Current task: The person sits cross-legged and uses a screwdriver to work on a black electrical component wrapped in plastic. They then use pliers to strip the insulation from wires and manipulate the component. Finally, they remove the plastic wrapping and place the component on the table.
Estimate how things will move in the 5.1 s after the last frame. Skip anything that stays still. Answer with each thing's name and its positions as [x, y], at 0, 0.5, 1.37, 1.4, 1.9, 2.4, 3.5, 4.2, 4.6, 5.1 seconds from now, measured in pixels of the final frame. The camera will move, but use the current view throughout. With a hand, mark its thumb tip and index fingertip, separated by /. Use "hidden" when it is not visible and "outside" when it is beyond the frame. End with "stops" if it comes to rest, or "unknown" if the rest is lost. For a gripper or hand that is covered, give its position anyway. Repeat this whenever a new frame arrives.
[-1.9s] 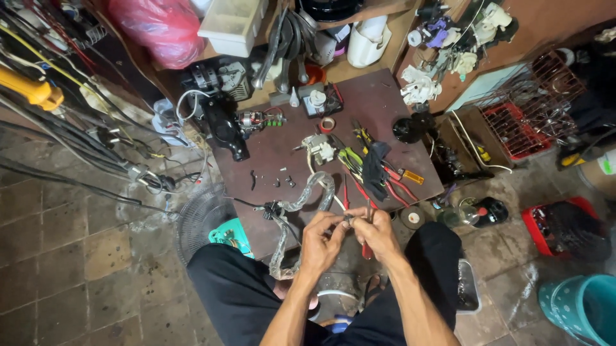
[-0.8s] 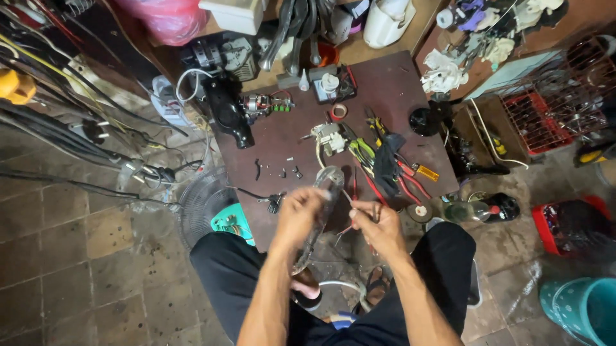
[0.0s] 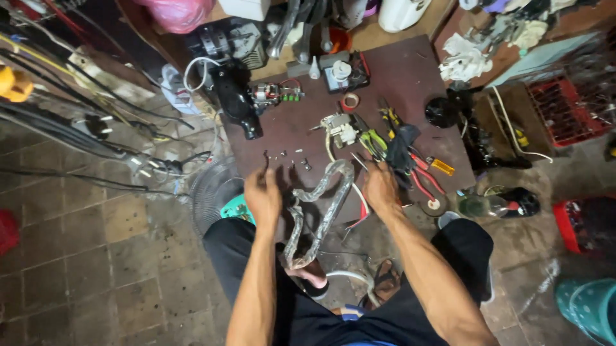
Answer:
black tubular loop frame with wired component: [306, 207] [301, 210] [302, 231] [303, 233] [305, 243] [303, 228] [314, 231] [298, 238] [300, 233] [305, 249]
clear plastic wrapping: [332, 183] [328, 186] [340, 204] [338, 204] [323, 205] [334, 199] [352, 204] [336, 204] [332, 192] [334, 196]
red-handled screwdriver: [366, 169] [365, 181] [369, 188] [369, 188] [372, 193] stops
slim red-handled tool: [388, 187] [388, 187] [388, 187] [388, 187] [380, 174] [351, 256] [339, 262] [382, 185] [389, 210] [389, 210]
left hand: [268, 172]/[264, 171] [292, 195]/[300, 203] [288, 226]/[295, 231] [286, 226]/[294, 231] [277, 232]/[295, 237] [289, 223]/[309, 227] [307, 232]/[307, 224] [296, 249]/[294, 235] [310, 249]/[301, 251] [318, 247]/[304, 253]
right hand: [369, 179]/[366, 165] [377, 167]/[377, 160] [335, 227]/[335, 220] [337, 228]/[336, 218] [388, 192]/[387, 180] [375, 262]/[364, 255] [351, 258]/[352, 252] [386, 185]/[385, 181] [335, 242]/[345, 234] [335, 262]/[332, 259]

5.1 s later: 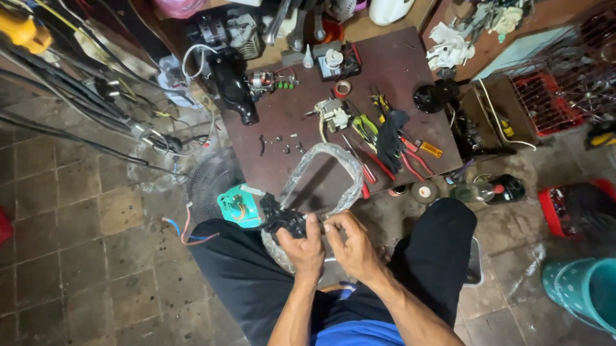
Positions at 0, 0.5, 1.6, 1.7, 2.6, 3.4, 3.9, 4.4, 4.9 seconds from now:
black tubular loop frame with wired component: [300, 213] [286, 218] [291, 204] [290, 205] [291, 200] [305, 203] [315, 207] [324, 211] [326, 211]
clear plastic wrapping: [327, 168] [308, 172] [309, 157] [308, 158] [304, 151] [310, 147] [312, 148] [320, 150] [322, 150]
pale yellow utility knife: hidden hidden hidden [382, 140] [387, 164] [378, 226] [374, 234] [367, 225] [368, 226]
left hand: [313, 219]/[299, 226] [283, 220]/[283, 221] [285, 214]/[290, 207] [282, 214]/[286, 208] [289, 211]/[288, 203] [326, 222]/[311, 208] [357, 236]/[333, 217] [366, 237]/[347, 222] [364, 239]/[350, 226]
right hand: [328, 225]/[326, 224] [375, 161]/[371, 157] [376, 151]/[378, 147] [382, 151]/[379, 145] [390, 178]/[387, 174] [384, 239]/[393, 241] [383, 248]/[389, 243] [377, 243]/[376, 225] [375, 242]/[370, 235]

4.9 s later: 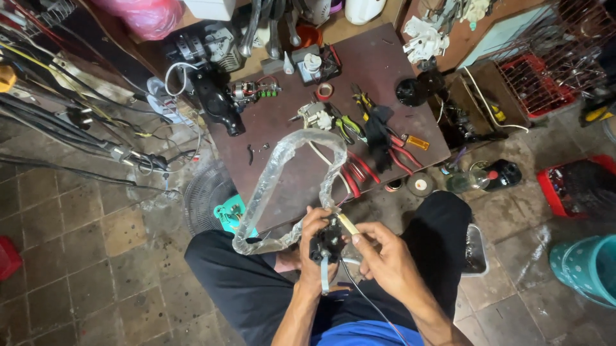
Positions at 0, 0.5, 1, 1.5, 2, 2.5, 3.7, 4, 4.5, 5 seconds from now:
black tubular loop frame with wired component: [303, 213] [277, 215] [281, 213] [287, 214] [291, 215] [296, 217] [296, 217] [297, 221] [291, 236] [285, 243]
clear plastic wrapping: [294, 154] [262, 154] [274, 148] [279, 151] [285, 151] [288, 154] [320, 160] [329, 171] [342, 184] [360, 202]
pale yellow utility knife: [347, 224] [403, 202] [350, 225] [356, 221] [353, 224] [341, 224] [353, 194] [377, 181] [435, 146] [416, 173]
left hand: [343, 238]/[327, 226] [312, 238]/[286, 225] [303, 237]/[286, 220] [321, 243]/[299, 228] [327, 243]/[306, 228] [332, 242]/[312, 230] [294, 244]/[292, 220] [274, 235]/[288, 216] [251, 233]/[271, 227] [245, 235]/[268, 233]
right hand: [355, 240]/[351, 233] [410, 218]/[412, 204] [358, 240]/[354, 225] [362, 235]/[359, 219] [359, 236]/[356, 222] [346, 239]/[342, 226] [325, 217]/[338, 199] [360, 192]/[361, 182] [414, 156]/[411, 155] [405, 193]/[398, 176]

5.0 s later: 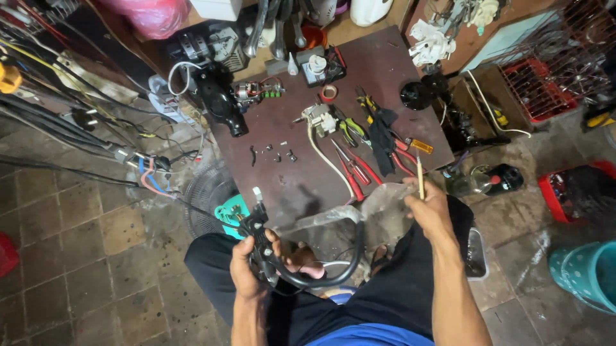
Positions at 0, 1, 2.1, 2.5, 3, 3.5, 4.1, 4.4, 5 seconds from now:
black tubular loop frame with wired component: [289, 248] [265, 274] [288, 259] [245, 269] [233, 256] [251, 235] [249, 227] [272, 227] [277, 227]
clear plastic wrapping: [364, 207] [330, 220] [314, 202] [337, 216] [320, 219] [315, 222] stops
pale yellow utility knife: [421, 179] [369, 207] [363, 216] [388, 185] [378, 210] [340, 241] [349, 240] [335, 225] [329, 235]
left hand: [249, 240]/[272, 238] [201, 251]/[240, 268] [268, 239]/[265, 240] [210, 260]/[241, 250] [198, 235]/[237, 231] [219, 215]/[250, 215] [210, 219]/[244, 217] [234, 213]/[272, 214] [236, 210]/[268, 213]
right hand: [409, 199]/[403, 181] [360, 217]/[360, 219] [347, 216]/[343, 216] [376, 188]/[376, 195] [362, 207]/[366, 190] [325, 236]/[334, 249] [332, 251]/[344, 215] [311, 233]/[329, 215] [322, 235]/[334, 244]

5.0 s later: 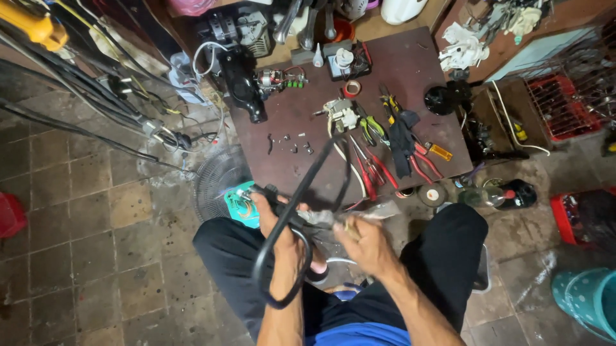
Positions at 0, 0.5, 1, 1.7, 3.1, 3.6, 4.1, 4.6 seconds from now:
black tubular loop frame with wired component: [294, 215] [284, 214] [275, 197] [295, 178] [303, 173] stops
clear plastic wrapping: [332, 218] [332, 226] [334, 233] [362, 230] [328, 211] [347, 232] [369, 243] [379, 220]
pale yellow utility knife: [350, 229] [368, 223] [336, 253] [404, 226] [380, 154] [387, 156] stops
left hand: [254, 194]/[285, 201] [240, 204]/[284, 205] [230, 197]/[267, 195] [297, 186]/[286, 188] [346, 248]/[348, 249] [347, 237]/[329, 232] [363, 251]/[386, 241] [346, 252]/[350, 252]
right hand: [338, 228]/[349, 239] [344, 234]/[346, 207] [317, 256]/[323, 265] [372, 232]/[366, 231] [369, 162]/[379, 160] [387, 254]/[384, 252] [389, 204]/[385, 192] [375, 226]/[400, 209]

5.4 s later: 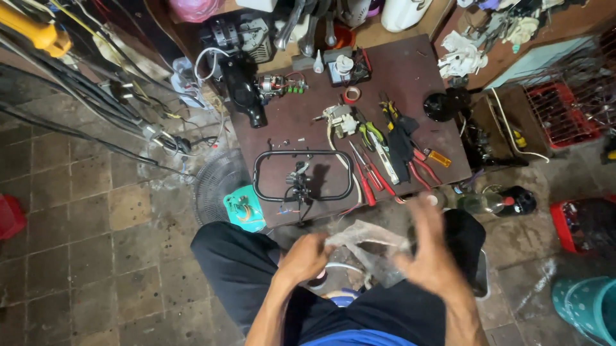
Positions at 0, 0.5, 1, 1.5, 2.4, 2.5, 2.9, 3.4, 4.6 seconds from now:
clear plastic wrapping: [371, 245] [360, 250] [331, 280] [343, 253] [336, 274] [336, 270] [350, 252] [354, 253] [345, 257]
left hand: [334, 246]/[331, 240] [354, 239]/[349, 245] [351, 266]/[357, 253] [345, 262]/[337, 270] [349, 267]/[357, 269] [347, 263]/[343, 259] [351, 259]/[352, 252] [350, 246]/[345, 247] [346, 258]/[341, 242]
right hand: [397, 254]/[408, 202] [369, 232]/[357, 222] [363, 268]/[331, 237] [377, 253]/[371, 245] [359, 259]/[354, 251] [358, 255]/[354, 250] [353, 238]/[352, 237] [358, 239]/[346, 232] [360, 244]/[357, 242]

